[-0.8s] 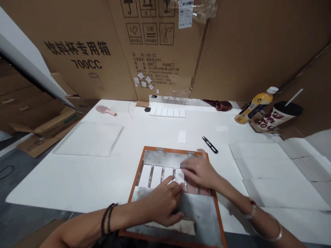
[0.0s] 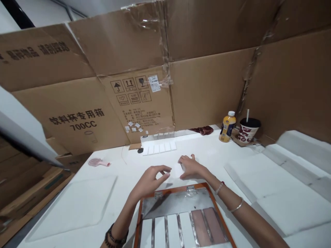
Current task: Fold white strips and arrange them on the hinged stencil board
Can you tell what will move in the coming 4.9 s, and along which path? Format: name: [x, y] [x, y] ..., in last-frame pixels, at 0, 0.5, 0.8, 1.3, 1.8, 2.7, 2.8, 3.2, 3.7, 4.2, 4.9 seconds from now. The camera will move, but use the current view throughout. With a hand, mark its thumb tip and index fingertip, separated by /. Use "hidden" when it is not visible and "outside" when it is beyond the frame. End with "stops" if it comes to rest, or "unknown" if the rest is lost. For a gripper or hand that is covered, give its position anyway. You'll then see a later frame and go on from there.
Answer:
white rectangular strip: [177, 170] [164, 156] [164, 156] [167, 157] [181, 162] [197, 182] [205, 204] [206, 221] stops
left hand: [169, 173]/[172, 171] [167, 155]/[164, 160] [167, 155]/[163, 161] [170, 159]/[165, 164] [167, 154]/[180, 162] [180, 187]/[179, 179] [186, 211]/[187, 202] outside outside stops
right hand: [178, 171]/[179, 163] [166, 162]/[161, 148] [169, 155]/[165, 145] [176, 145]/[173, 143] [181, 151]/[182, 155] [198, 171]/[200, 175] [202, 187]/[205, 191] [203, 206]/[206, 209] stops

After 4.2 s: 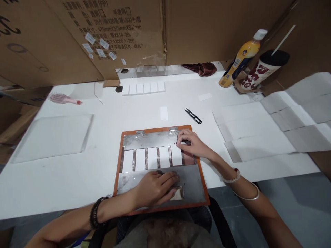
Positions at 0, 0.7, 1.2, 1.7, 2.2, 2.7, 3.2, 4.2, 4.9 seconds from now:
left hand: [175, 190]/[180, 180] [175, 189]/[180, 178] [176, 190]/[180, 178] [175, 189]/[180, 175] [176, 190]/[180, 172] [175, 190]/[179, 172] [173, 188]/[173, 166] [176, 175]/[173, 150] [180, 186]/[177, 161]
right hand: [177, 145]/[178, 147] [177, 144]/[179, 147] [176, 145]/[179, 148] [176, 146]/[178, 148] [181, 159]/[177, 154] [179, 177]/[174, 161] [179, 177]/[175, 160] [175, 173]/[173, 151] [178, 166]/[172, 149]

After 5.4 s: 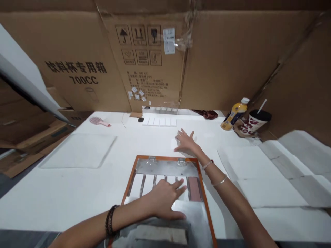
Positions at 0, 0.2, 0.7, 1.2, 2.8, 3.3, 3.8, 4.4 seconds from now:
white rectangular strip: [175, 144] [172, 145] [169, 137] [169, 129] [170, 131] [180, 131] [196, 181] [196, 185]
left hand: [185, 224]/[186, 189] [179, 187]/[181, 170] [165, 126]/[163, 122] [172, 130]/[165, 132] [173, 131]/[165, 132] [174, 133]/[172, 128] [192, 222]/[194, 209] [193, 228]/[196, 212]
right hand: [175, 145]/[175, 138] [172, 144]/[174, 139] [169, 132]/[171, 129] [172, 124]/[172, 120] [181, 117]/[173, 114] [185, 125]/[185, 128] [195, 171]/[198, 175] [195, 176]/[198, 178]

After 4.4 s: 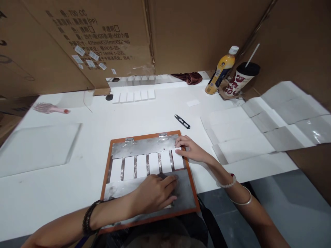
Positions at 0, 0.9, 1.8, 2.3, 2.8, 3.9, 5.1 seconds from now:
left hand: [175, 198]/[177, 183] [179, 193]/[179, 171] [174, 189]/[173, 172] [151, 187]/[156, 172] [117, 192]/[119, 175] [123, 208]/[128, 182] [114, 211]/[120, 173]
right hand: [175, 151]/[178, 152] [182, 157]/[177, 149] [173, 169]/[170, 152] [173, 179]/[169, 158] [177, 174]/[172, 159] [158, 204]/[157, 175] [143, 198]/[143, 168]

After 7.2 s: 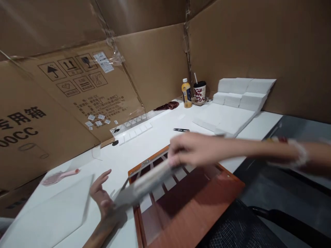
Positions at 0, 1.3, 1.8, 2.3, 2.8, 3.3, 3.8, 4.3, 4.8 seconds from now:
hinged slotted metal stencil plate: [163, 172] [145, 129] stops
right hand: [168, 159]/[176, 158] [134, 181]/[122, 160] [177, 192]/[192, 198] outside outside/[166, 240] [152, 215]/[147, 208] [147, 197]/[149, 201] [149, 195]/[150, 200] [148, 197]/[148, 184]

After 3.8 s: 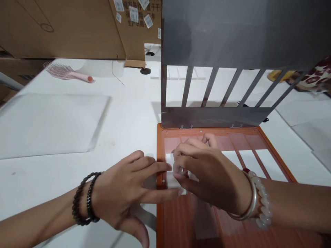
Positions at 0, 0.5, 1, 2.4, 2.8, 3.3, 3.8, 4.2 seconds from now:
left hand: outside/[179, 192] outside/[179, 188] [158, 233]/[177, 183] [160, 230]/[177, 183] [159, 231]/[176, 185] [181, 225]/[185, 167] [186, 225]/[188, 168] [200, 231]/[202, 172]
right hand: [177, 171]/[181, 178] [179, 167]/[179, 175] [175, 167]/[181, 153] [181, 166]/[185, 178] [184, 167]/[183, 178] [255, 205]/[239, 207] outside/[222, 232] outside/[208, 223]

